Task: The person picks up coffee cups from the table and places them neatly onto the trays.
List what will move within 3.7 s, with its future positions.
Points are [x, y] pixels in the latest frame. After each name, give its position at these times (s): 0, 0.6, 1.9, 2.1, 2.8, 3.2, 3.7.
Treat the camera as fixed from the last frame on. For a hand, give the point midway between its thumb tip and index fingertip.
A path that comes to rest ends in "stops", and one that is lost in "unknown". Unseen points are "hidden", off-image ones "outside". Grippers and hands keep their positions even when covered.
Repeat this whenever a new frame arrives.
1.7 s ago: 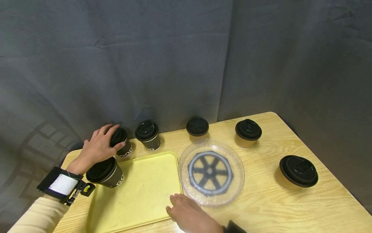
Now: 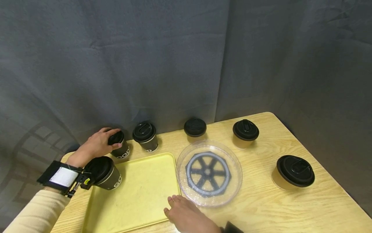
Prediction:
black paper coffee cup with black lid: [119, 144] [119, 144] [117, 140] [117, 139] [115, 136] [114, 134] [112, 133]
left hand: [120, 138] [120, 137] [116, 133] [116, 133] [115, 129] [113, 128] [113, 126]

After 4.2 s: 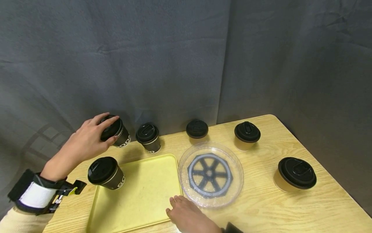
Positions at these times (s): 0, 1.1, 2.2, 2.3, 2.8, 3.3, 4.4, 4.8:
black paper coffee cup with black lid: [117, 132] [116, 133] [115, 138] [116, 138] [117, 141] [118, 143] [118, 147] [118, 151]
left hand: [118, 127] [117, 130] [118, 137] [118, 139] [119, 142] [120, 145] [120, 150] [122, 155]
right hand: [168, 225] [170, 222] [172, 219] stops

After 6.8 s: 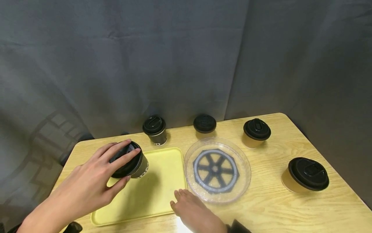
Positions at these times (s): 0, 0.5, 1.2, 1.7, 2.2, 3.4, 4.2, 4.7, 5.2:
black paper coffee cup with black lid: [129, 161] [130, 163] [131, 168] [132, 171] [132, 175] [135, 181] [135, 184] stops
left hand: [133, 166] [137, 168] [139, 174] [140, 177] [141, 181] [143, 186] [143, 190] stops

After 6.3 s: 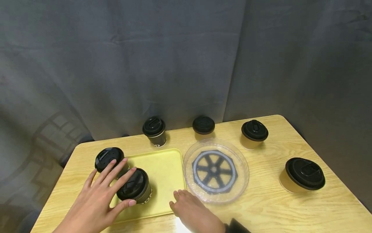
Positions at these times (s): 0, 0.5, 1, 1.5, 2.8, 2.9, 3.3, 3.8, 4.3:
left hand: [137, 186] [130, 187] [125, 188] [120, 189] [116, 191] [116, 192] [114, 193] [113, 196] [112, 199]

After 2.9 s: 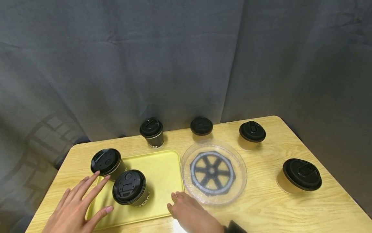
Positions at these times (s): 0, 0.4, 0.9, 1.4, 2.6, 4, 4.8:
left hand: [113, 194] [111, 196] [109, 198] [109, 201] [109, 208] [114, 216] [113, 217]

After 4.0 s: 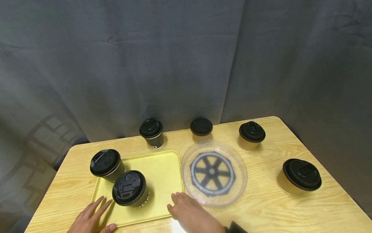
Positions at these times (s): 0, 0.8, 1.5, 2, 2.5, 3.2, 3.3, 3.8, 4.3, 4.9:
right hand: [172, 216] [172, 214] [172, 215] [168, 212] [166, 210] [167, 201] [167, 200] [167, 190] [165, 184] [162, 177]

